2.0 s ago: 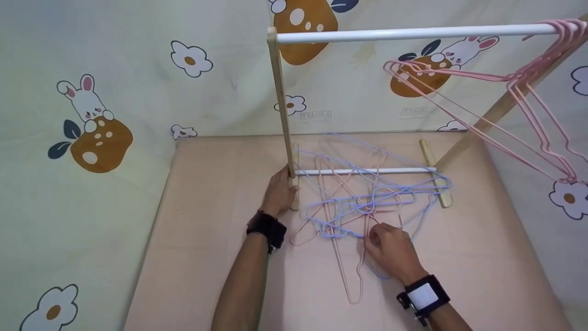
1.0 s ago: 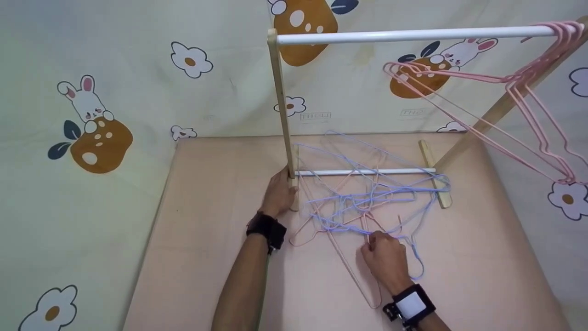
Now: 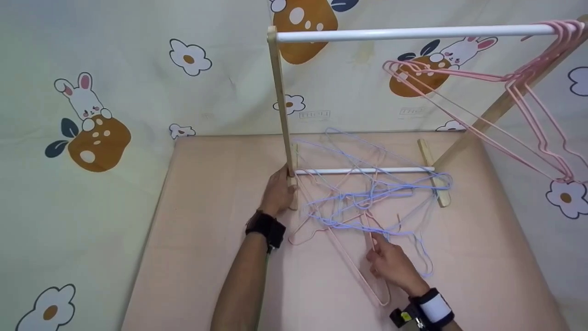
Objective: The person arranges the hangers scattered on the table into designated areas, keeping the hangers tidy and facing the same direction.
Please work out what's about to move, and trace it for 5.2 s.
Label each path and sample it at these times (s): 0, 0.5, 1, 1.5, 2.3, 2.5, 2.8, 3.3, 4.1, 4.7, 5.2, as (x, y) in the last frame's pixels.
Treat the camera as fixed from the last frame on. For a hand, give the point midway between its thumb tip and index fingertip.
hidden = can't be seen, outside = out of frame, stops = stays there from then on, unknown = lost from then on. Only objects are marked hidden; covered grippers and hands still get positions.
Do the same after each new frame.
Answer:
pink wire hanger: (347, 228) (343, 227) (344, 225) (349, 225) (339, 208) (340, 209) (337, 207) (332, 203) (338, 193) (347, 184) (354, 171)
right hand: (365, 245) (358, 256) (364, 251) (379, 245) (375, 238) (377, 237) (379, 229) (368, 232) (367, 215) (370, 221) (370, 220)

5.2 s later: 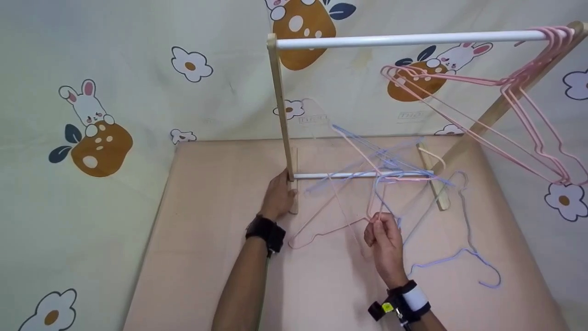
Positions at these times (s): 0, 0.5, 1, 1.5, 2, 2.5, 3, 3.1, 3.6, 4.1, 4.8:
pink wire hanger: (354, 175) (409, 162) (366, 170) (367, 173) (363, 211) (367, 221) (361, 221) (360, 223) (358, 229) (363, 245) (361, 244)
left hand: (286, 181) (287, 181) (286, 181) (287, 180) (286, 181) (287, 181) (287, 182) (286, 182) (275, 186) (284, 192) (323, 194)
right hand: (370, 224) (385, 220) (372, 222) (396, 213) (411, 213) (411, 222) (399, 223) (398, 223) (394, 228) stops

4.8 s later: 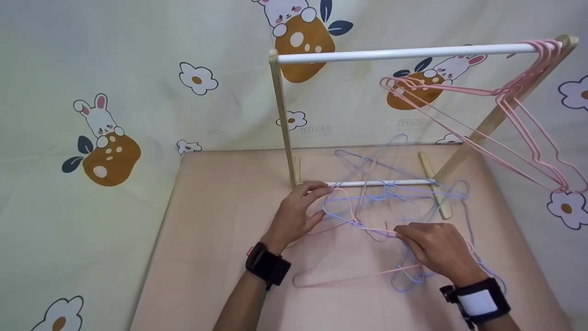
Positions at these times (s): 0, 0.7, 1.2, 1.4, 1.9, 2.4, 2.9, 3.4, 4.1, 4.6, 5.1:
pink wire hanger: (363, 253) (361, 253) (362, 249) (363, 249) (366, 269) (366, 269) (372, 256) (381, 238) (402, 216) (453, 163) (483, 127)
blue wire hanger: (379, 221) (380, 215) (384, 211) (384, 210) (385, 211) (378, 212) (374, 216) (371, 218) (371, 235) stops
left hand: (325, 203) (324, 208) (323, 207) (321, 204) (321, 196) (307, 201) (301, 201) (298, 203) (292, 158) (293, 150) (292, 152)
right hand: (392, 236) (399, 242) (402, 245) (402, 245) (396, 254) (395, 254) (405, 247) (418, 239) (444, 219) (506, 174) (553, 137)

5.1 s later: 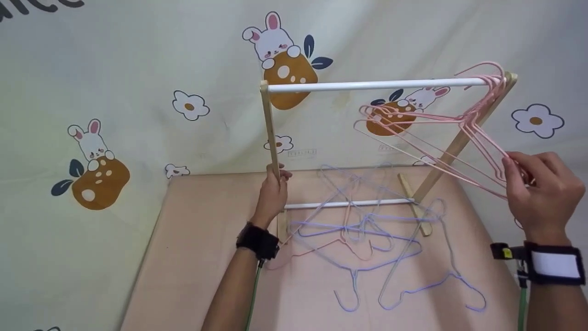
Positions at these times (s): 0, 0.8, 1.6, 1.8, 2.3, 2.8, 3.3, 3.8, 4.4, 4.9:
right hand: (507, 157) (487, 161) (487, 161) (487, 163) (458, 176) (382, 211) (323, 237) (292, 257) (282, 259) (285, 268)

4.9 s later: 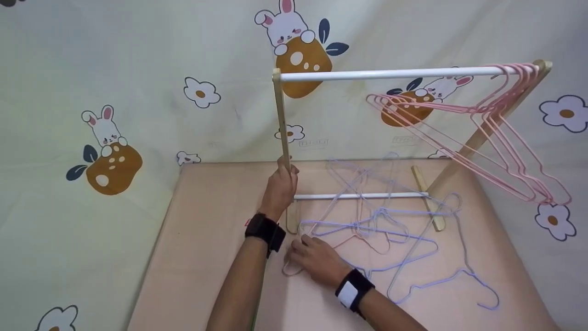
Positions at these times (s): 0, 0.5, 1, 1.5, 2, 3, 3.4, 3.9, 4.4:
pink wire hanger: (337, 226) (339, 220) (350, 222) (351, 200) (352, 201) (347, 213) (335, 218) (326, 225) (323, 224)
right hand: (293, 258) (301, 247) (322, 220) (353, 192) (385, 185) (392, 224) (383, 235) (372, 242) (367, 249)

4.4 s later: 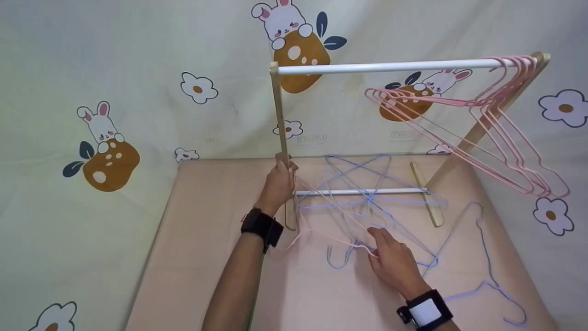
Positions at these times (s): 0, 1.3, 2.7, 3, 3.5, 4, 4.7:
pink wire hanger: (322, 219) (327, 227) (327, 217) (344, 210) (363, 198) (382, 183) (417, 145)
right hand: (366, 243) (379, 250) (377, 243) (389, 240) (403, 227) (423, 213) (465, 197)

